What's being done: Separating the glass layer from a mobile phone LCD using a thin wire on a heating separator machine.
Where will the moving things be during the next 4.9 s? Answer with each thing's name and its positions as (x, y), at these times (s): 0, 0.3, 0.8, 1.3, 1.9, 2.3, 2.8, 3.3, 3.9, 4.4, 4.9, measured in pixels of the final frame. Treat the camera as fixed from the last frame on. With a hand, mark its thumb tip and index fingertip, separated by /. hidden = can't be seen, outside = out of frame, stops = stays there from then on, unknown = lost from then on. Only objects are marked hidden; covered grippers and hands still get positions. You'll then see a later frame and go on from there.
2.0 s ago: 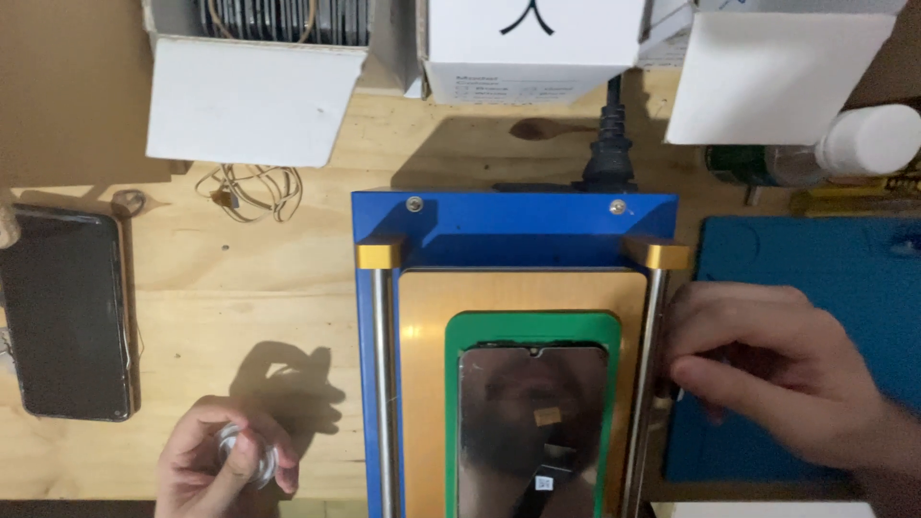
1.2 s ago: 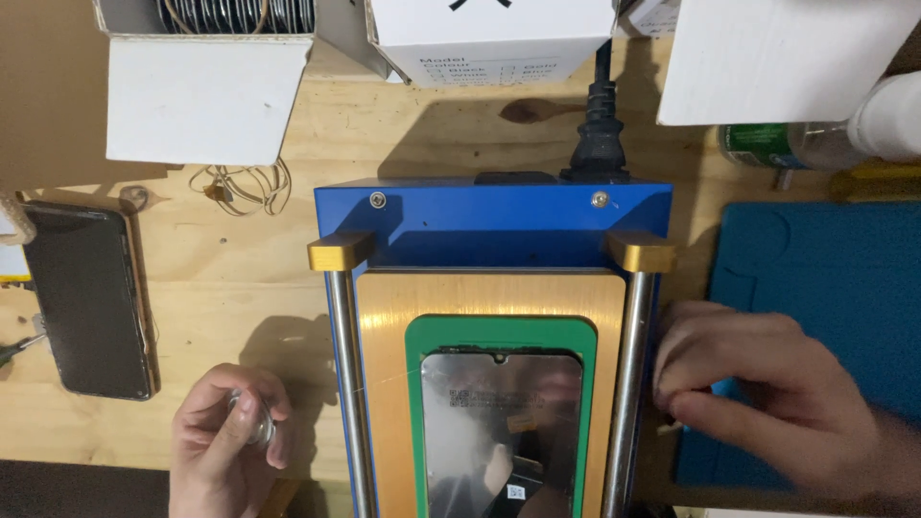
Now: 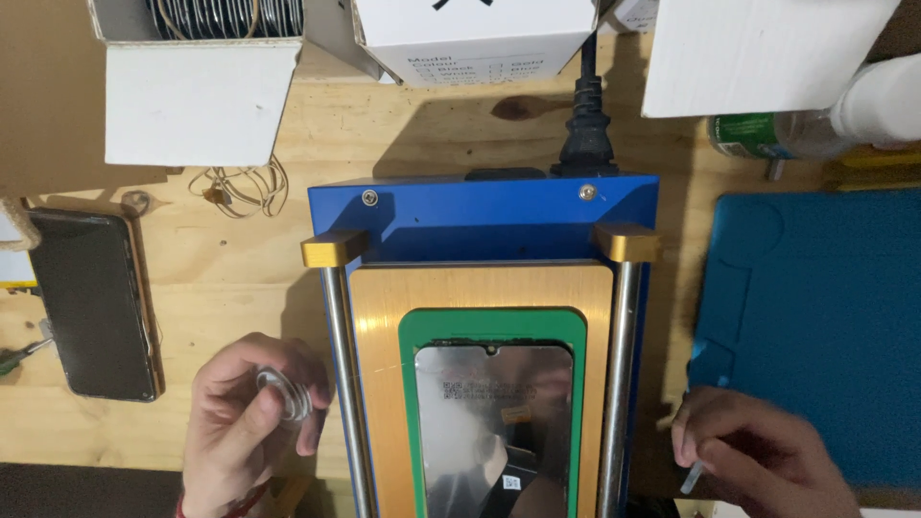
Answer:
small silver wire spool: (282, 394) (285, 399) (283, 395) (271, 425) (263, 440) (254, 465) (248, 475) (240, 482) (241, 478) (227, 468) (232, 441)
short metal rod wire handle: (695, 470) (706, 483) hidden hidden (818, 425) (776, 412) (735, 400) (698, 396) (657, 397) (663, 409) (699, 440)
left hand: (273, 391)/(301, 389) (289, 373)/(311, 387) (285, 374)/(309, 380) (283, 387)/(307, 411) (282, 408)/(307, 428) (272, 429)/(292, 451) (265, 438)/(282, 455) (251, 444)/(273, 462) (241, 448)/(274, 474) (229, 435)/(250, 456) (238, 412)/(257, 428)
right hand: (701, 439)/(684, 456) (715, 452)/(694, 463) (735, 450)/(711, 456) (854, 420)/(824, 421) (842, 397)/(821, 403) (796, 372)/(779, 384) (750, 357)/(741, 371) (710, 350)/(705, 364) (654, 360)/(652, 370) (653, 369)/(652, 391) (705, 393)/(687, 414)

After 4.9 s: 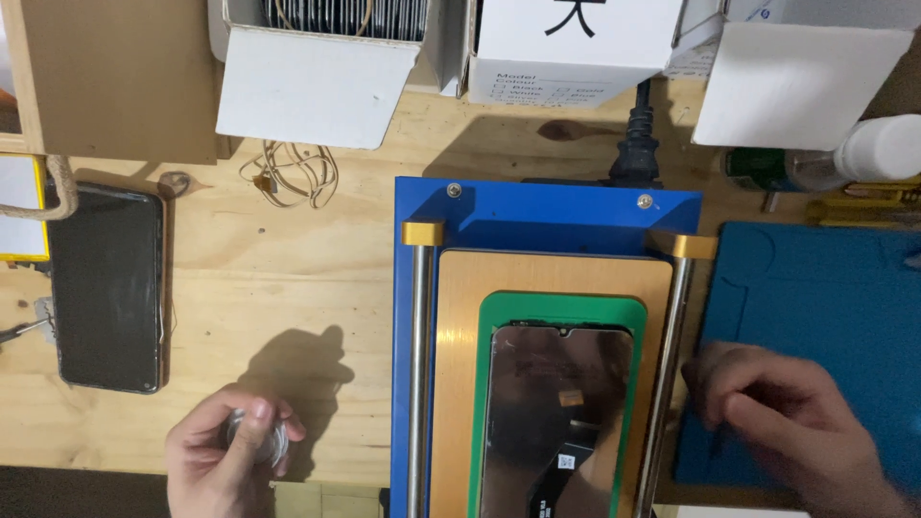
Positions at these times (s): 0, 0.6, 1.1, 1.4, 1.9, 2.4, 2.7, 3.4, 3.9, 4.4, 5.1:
small silver wire spool: (256, 433) (277, 409) (295, 387) (305, 381) (319, 380) (334, 378) (338, 381) (345, 402) (344, 431) (321, 452) (288, 486)
short metal rod wire handle: (718, 437) (738, 478) (750, 491) (757, 501) (759, 517) hidden hidden hidden (794, 510) (788, 475) (778, 439)
left hand: (265, 403)/(281, 421) (292, 378)/(304, 396) (313, 358)/(321, 384) (321, 353)/(330, 382) (333, 351)/(343, 377) (346, 363)/(351, 368) (355, 365)/(357, 373) (352, 371)/(370, 389) (347, 396)/(367, 419) (328, 419)/(344, 437) (294, 451)/(320, 466)
right hand: (724, 394)/(705, 415) (746, 433)/(729, 457) (754, 442)/(738, 468) (757, 454)/(741, 481) (757, 471)/(744, 498) (762, 482)/(751, 507) (762, 489)/(747, 510) (774, 493)/(761, 517) (800, 463)/(785, 490) (788, 430)/(776, 451) (775, 391)/(765, 414)

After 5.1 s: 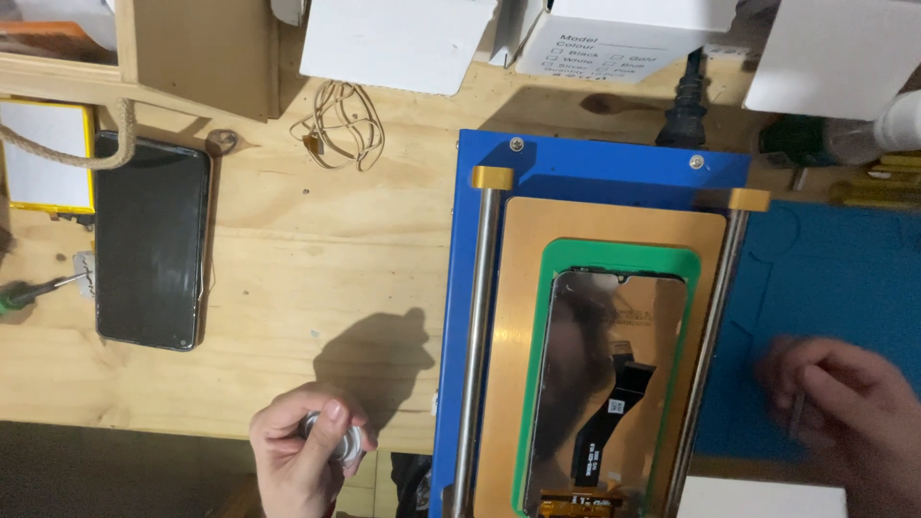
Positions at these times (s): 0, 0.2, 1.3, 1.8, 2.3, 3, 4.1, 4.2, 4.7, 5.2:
small silver wire spool: (332, 439) (320, 448) hidden hidden (267, 459) (296, 439) (306, 421) (305, 420) (308, 414) (323, 395)
short metal rod wire handle: (797, 413) (789, 403) (726, 378) (736, 398) (754, 423) (770, 447) hidden hidden hidden hidden
right hand: (796, 367)/(785, 390) (788, 360)/(772, 382) (719, 343)/(708, 356) (717, 358)/(708, 377) (737, 383)/(727, 409) (761, 399)/(743, 429) (727, 452)/(721, 466) (720, 449)/(712, 461) (718, 433)/(702, 453) (715, 450)/(702, 474)

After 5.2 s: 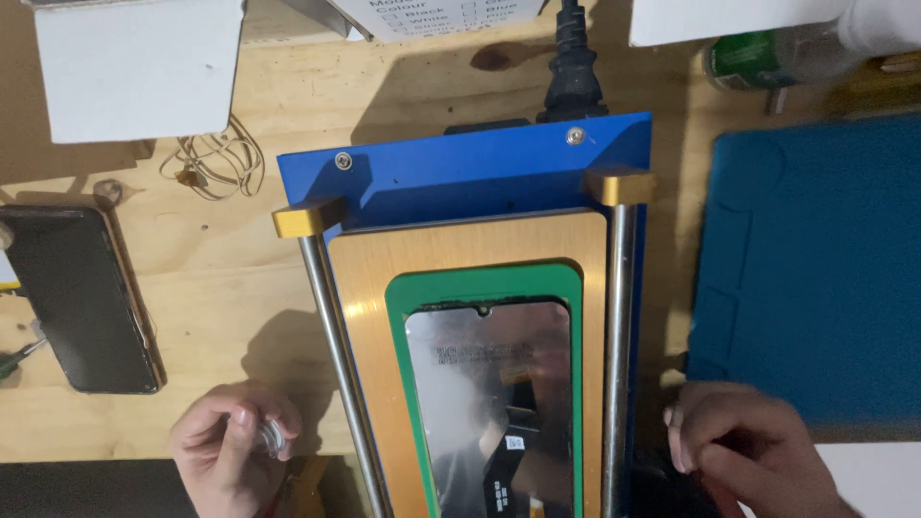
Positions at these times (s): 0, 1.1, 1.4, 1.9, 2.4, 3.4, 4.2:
small silver wire spool: (260, 433) (277, 409) (274, 409) (283, 415) (293, 422) (296, 451) (261, 483)
short metal rod wire handle: hidden hidden hidden hidden (781, 496) (791, 401) (740, 352)
left hand: (243, 412)/(264, 422) (269, 387)/(294, 400) (274, 389)/(299, 402) (289, 390)/(312, 407) (309, 390)/(328, 403) (301, 419)/(324, 433) (266, 452)/(293, 464)
right hand: (695, 441)/(686, 463) (746, 475)/(735, 498) (763, 483)/(744, 505) (775, 493)/(757, 511) (788, 457)/(778, 477) (785, 359)/(772, 371) (732, 306)/(720, 315)

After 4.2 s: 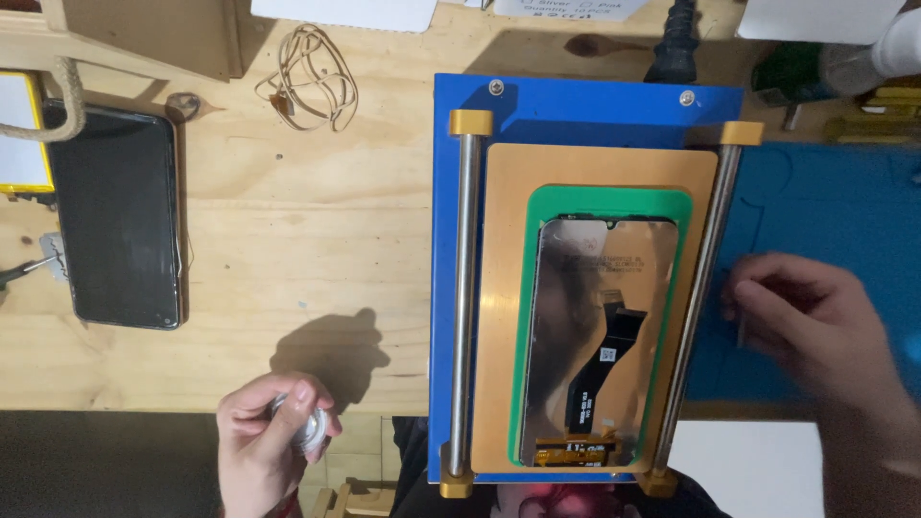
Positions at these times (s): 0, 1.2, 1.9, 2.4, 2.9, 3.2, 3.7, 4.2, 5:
small silver wire spool: (298, 422) (266, 431) (289, 406) (304, 372) (315, 360) (321, 353) (355, 336) (359, 342) (391, 336)
short metal rod wire handle: (743, 327) (708, 353) (730, 385) (745, 435) (764, 466) (721, 461) (750, 481) (747, 500) (711, 486)
left hand: (307, 390)/(328, 407) (265, 403)/(288, 422) (288, 372)/(305, 393) (305, 342)/(313, 360) (318, 329)/(326, 348) (324, 325)/(331, 342) (367, 308)/(371, 327) (370, 312)/(372, 332) (411, 315)/(414, 328)
right hand: (738, 287)/(725, 296) (714, 326)/(699, 343) (736, 355)/(718, 373) (752, 407)/(730, 424) (766, 437)/(744, 458) (729, 428)/(712, 447) (762, 452)/(749, 473) (758, 472)/(741, 494) (720, 460)/(707, 483)

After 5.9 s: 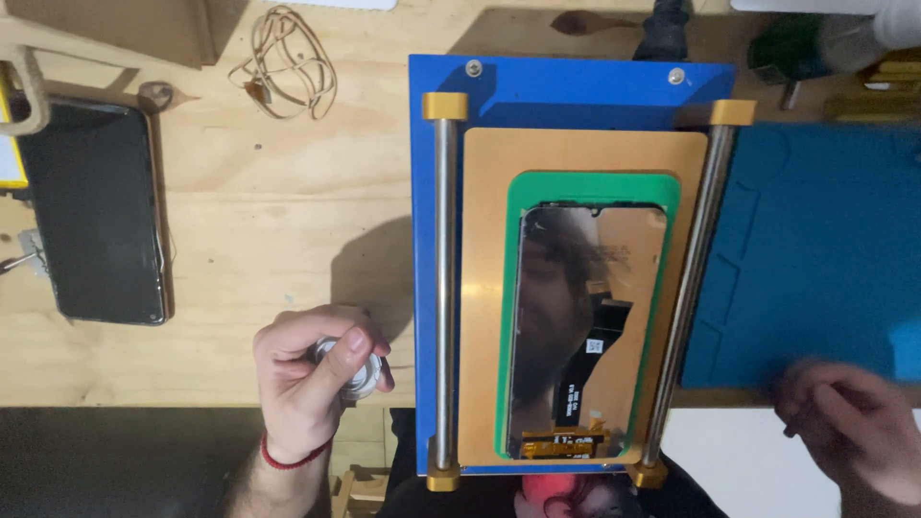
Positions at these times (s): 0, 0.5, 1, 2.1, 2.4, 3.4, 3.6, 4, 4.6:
small silver wire spool: (348, 366) (313, 389) (274, 409) (218, 440) (214, 430) (247, 413) (248, 402) (260, 399) (293, 355)
short metal rod wire handle: (796, 422) (785, 399) (773, 373) (702, 370) (703, 353) (701, 363) (703, 363) (726, 389) (749, 418)
left hand: (362, 335)/(380, 353) (321, 359)/(338, 371) (279, 382)/(296, 390) (184, 417)/(215, 414) (195, 438)/(204, 412) (236, 411)/(235, 401) (239, 400)/(250, 381) (259, 386)/(271, 383) (304, 345)/(307, 338)
right hand: (817, 388)/(800, 402) (821, 357)/(802, 365) (776, 338)/(755, 351) (700, 334)/(689, 345) (711, 322)/(698, 329) (705, 336)/(690, 343) (712, 337)/(688, 354) (732, 360)/(714, 377) (756, 387)/(736, 407)

